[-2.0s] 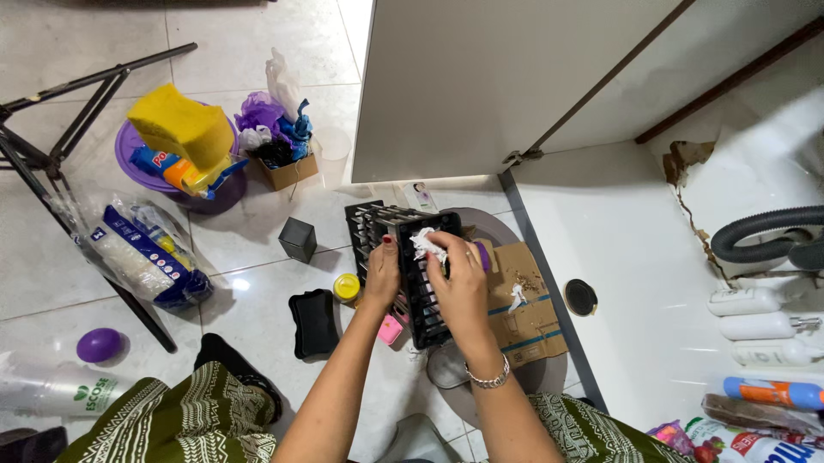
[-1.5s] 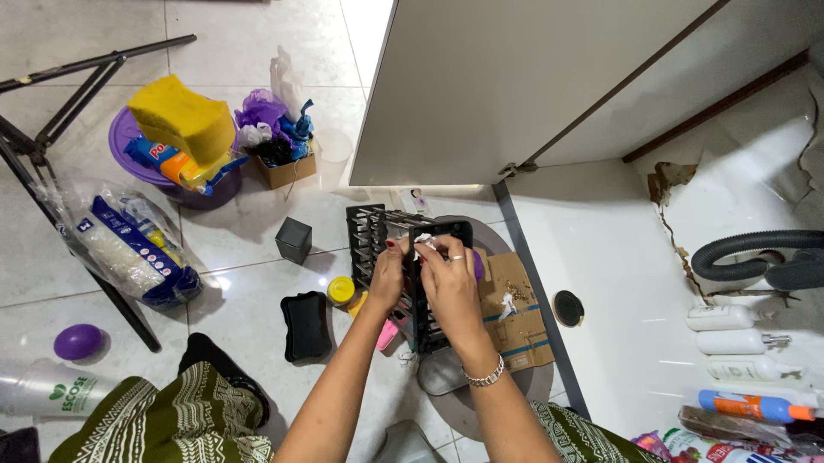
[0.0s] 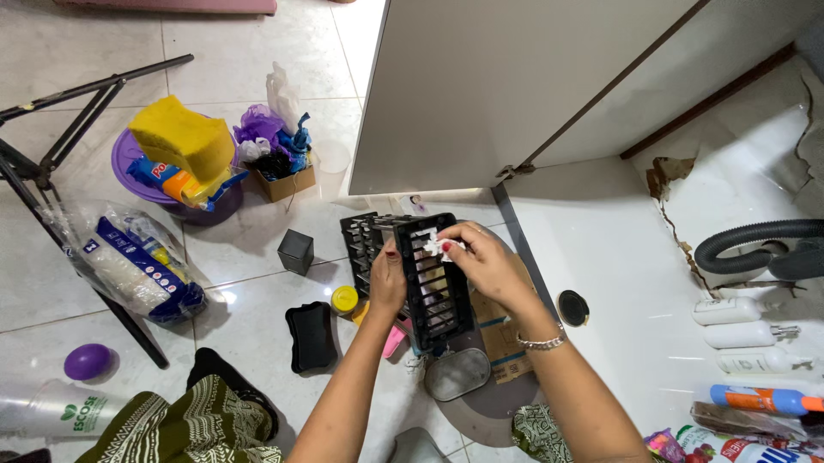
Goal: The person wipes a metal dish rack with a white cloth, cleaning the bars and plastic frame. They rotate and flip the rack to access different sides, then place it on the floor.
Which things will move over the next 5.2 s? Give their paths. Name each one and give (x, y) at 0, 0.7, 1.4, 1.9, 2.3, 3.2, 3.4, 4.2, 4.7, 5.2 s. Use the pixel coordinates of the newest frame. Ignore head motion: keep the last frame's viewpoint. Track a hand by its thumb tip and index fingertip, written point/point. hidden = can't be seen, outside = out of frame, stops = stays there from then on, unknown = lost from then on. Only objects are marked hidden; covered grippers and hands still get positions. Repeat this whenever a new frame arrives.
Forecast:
small white cloth: (439, 247) (455, 237) (428, 262) (424, 287) (422, 307) (412, 269) (420, 272) (439, 290) (420, 282) (420, 280)
left hand: (391, 249)/(409, 231) (400, 251)/(424, 245) (407, 252)/(435, 258) (395, 237)/(438, 252) (394, 224)/(420, 242) (405, 230)/(405, 237) (404, 231)/(405, 234) (406, 234)/(408, 240) (415, 240)/(409, 246) (420, 239)/(413, 244)
right hand: (446, 247)/(440, 242) (457, 242)/(452, 227) (443, 266)/(432, 254) (443, 300)/(429, 277) (434, 334)/(420, 311) (416, 281)/(416, 268) (423, 293)/(416, 275) (450, 288)/(449, 273) (428, 288)/(420, 273) (427, 288)/(426, 276)

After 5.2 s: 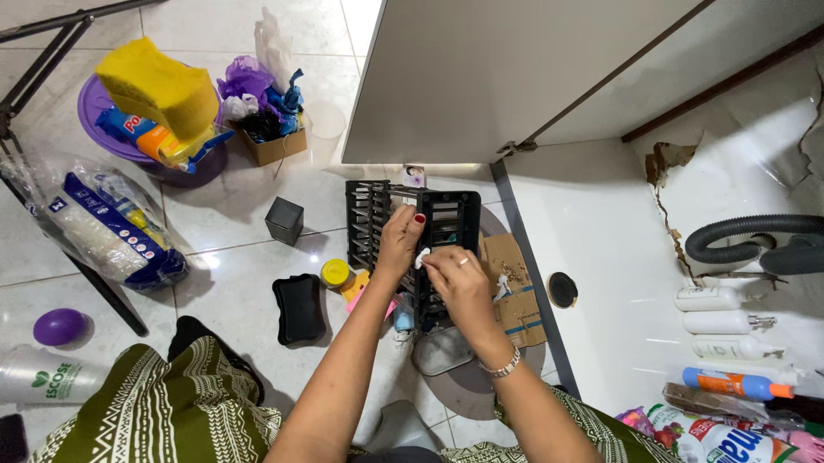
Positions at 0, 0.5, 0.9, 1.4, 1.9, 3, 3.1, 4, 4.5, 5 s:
black and metal dish rack: (415, 242) (414, 244) (410, 234) (408, 231) (401, 229) (402, 231) (405, 229) (422, 258) (418, 255) (425, 256)
small white cloth: (422, 258) (423, 256) (446, 261) (410, 268) (429, 269) (436, 277) (438, 272) (466, 222) (463, 235) (494, 230)
left hand: (422, 216)/(414, 221) (416, 213)/(412, 219) (396, 202)/(394, 212) (394, 200)/(393, 212) (381, 198)/(386, 204) (387, 194)/(386, 206) (389, 194)/(388, 206) (421, 229)/(421, 229) (419, 227)/(419, 228) (442, 236)/(441, 231)
right hand: (428, 266)/(429, 255) (439, 284)/(427, 257) (451, 266)/(444, 258) (427, 295)/(414, 267) (438, 269)/(431, 265) (444, 280)/(435, 277) (444, 280)/(438, 273) (465, 246)/(466, 224) (466, 254)/(464, 237) (498, 234)/(497, 227)

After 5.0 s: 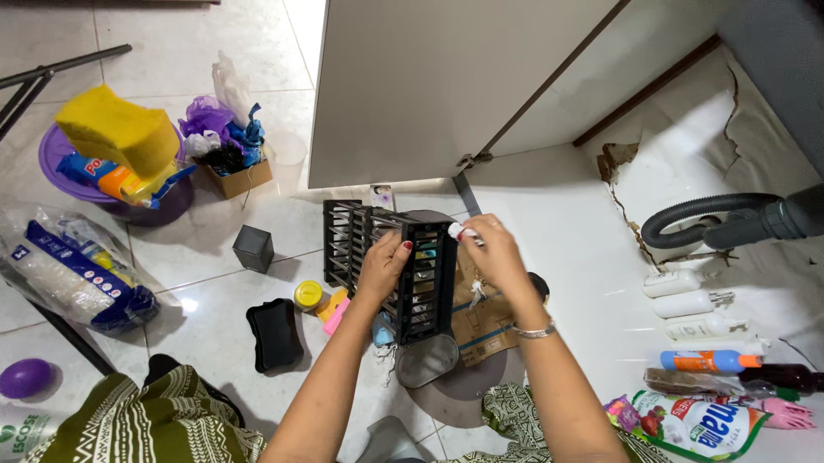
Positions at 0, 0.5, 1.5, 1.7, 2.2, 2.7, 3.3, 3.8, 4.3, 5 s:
small white cloth: (460, 231) (456, 235) (448, 242) (438, 245) (434, 239) (443, 256) (436, 241) (450, 228) (439, 236) (456, 256)
left hand: (410, 242)/(411, 239) (408, 247)/(407, 248) (390, 229)/(390, 234) (395, 227)/(399, 226) (394, 226)/(382, 241) (397, 229)/(392, 233) (400, 229)/(387, 240) (398, 231)/(388, 240) (400, 231)/(399, 232) (399, 224)/(387, 236)
right hand: (463, 234)/(462, 228) (456, 237)/(451, 226) (447, 246)/(447, 235) (437, 250)/(442, 243) (442, 260)/(436, 238) (441, 262)/(437, 251) (441, 259)/(439, 243) (455, 242)/(451, 231) (439, 255)/(438, 239) (457, 263)/(453, 253)

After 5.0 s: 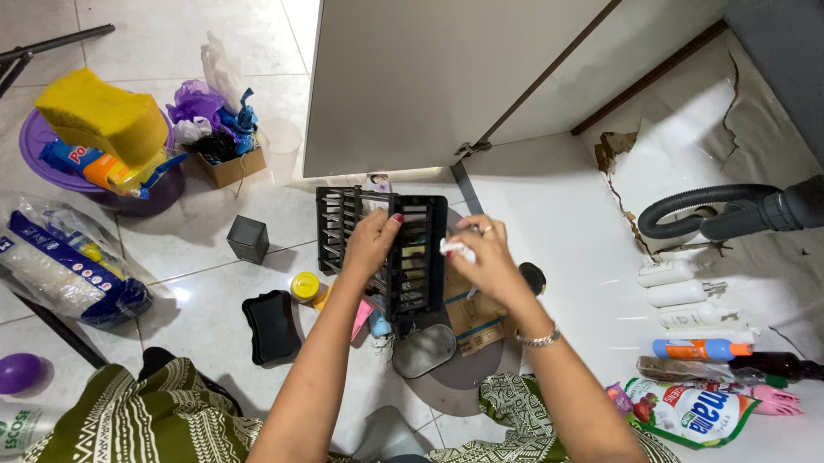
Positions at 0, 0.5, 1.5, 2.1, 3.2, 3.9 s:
black and metal dish rack: (391, 252) (382, 237) (376, 225) stops
small white cloth: (455, 250) (423, 240) (421, 255) (426, 244) (433, 263) (439, 264)
left hand: (398, 216)/(384, 228) (375, 202)/(367, 215) (361, 189)/(355, 207) (368, 196)/(359, 214) (352, 191)/(344, 211) (365, 197)/(359, 216)
right hand: (456, 257)/(451, 247) (428, 264)/(425, 245) (426, 271)/(422, 253) (435, 275)/(429, 250) (439, 278)/(436, 263) (439, 277)/(437, 260)

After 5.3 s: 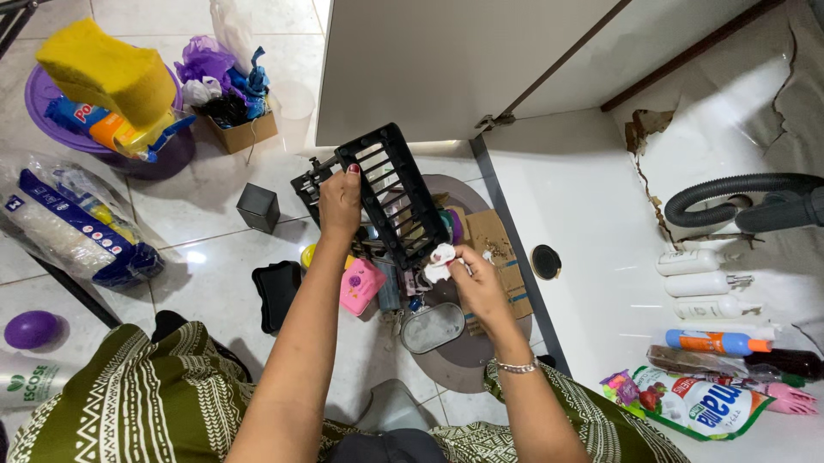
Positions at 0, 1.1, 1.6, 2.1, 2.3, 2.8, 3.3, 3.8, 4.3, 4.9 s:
black and metal dish rack: (379, 201) (378, 202) (377, 209) (380, 207) (380, 215) (359, 204) (365, 202) (353, 199) (347, 217) (279, 181)
small white cloth: (439, 262) (416, 261) (411, 261) (391, 270) (397, 282) (376, 319) (386, 312) (399, 303) (426, 265) (457, 221)
left hand: (354, 167)/(351, 190) (359, 172)/(355, 193) (358, 182)/(355, 201) (351, 177)/(348, 197) (360, 187)/(358, 197) (324, 170)/(320, 155) (333, 166)/(327, 151) (321, 164)/(316, 150) (389, 226)/(295, 188) (244, 198)/(162, 159)
right hand: (450, 262)/(441, 258) (432, 281)/(418, 261) (413, 267)/(407, 258) (394, 289)/(393, 274) (404, 280)/(406, 278) (382, 316)/(378, 315) (350, 330)/(346, 329) (410, 300)/(391, 301) (374, 226)/(365, 222) (464, 224)/(468, 210)

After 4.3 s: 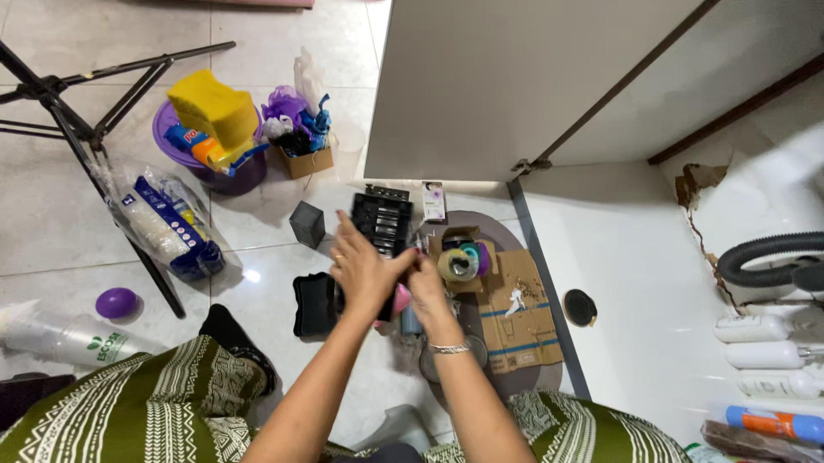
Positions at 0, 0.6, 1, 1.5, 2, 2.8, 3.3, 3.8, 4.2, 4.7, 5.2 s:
black and metal dish rack: (380, 244) (325, 208) (438, 247) (507, 319) (495, 323) (501, 328) (510, 323) (514, 286) (480, 236) (477, 229) (469, 208)
small white cloth: (447, 293) (480, 255) (525, 269) (417, 287) (432, 277) (453, 237) (441, 234) (404, 264) (427, 286) (436, 274) (410, 297)
left hand: (414, 253)/(337, 215) (295, 219)/(240, 186) (349, 232)/(352, 223) (421, 257)/(433, 258) (432, 247)/(446, 254) (434, 248)/(447, 253) (434, 241)/(447, 248) (424, 237)/(432, 243) (374, 223)/(388, 234) (372, 219)/(393, 223) (380, 234)/(378, 245)
right hand: (405, 256)/(398, 252) (486, 258)/(491, 246) (540, 273)/(534, 257) (428, 292)/(420, 276) (439, 288)/(438, 274) (457, 246)/(459, 240) (441, 237)/(437, 222) (409, 267)/(400, 249) (428, 292)/(424, 274) (436, 284)/(433, 272) (415, 306)/(412, 294)

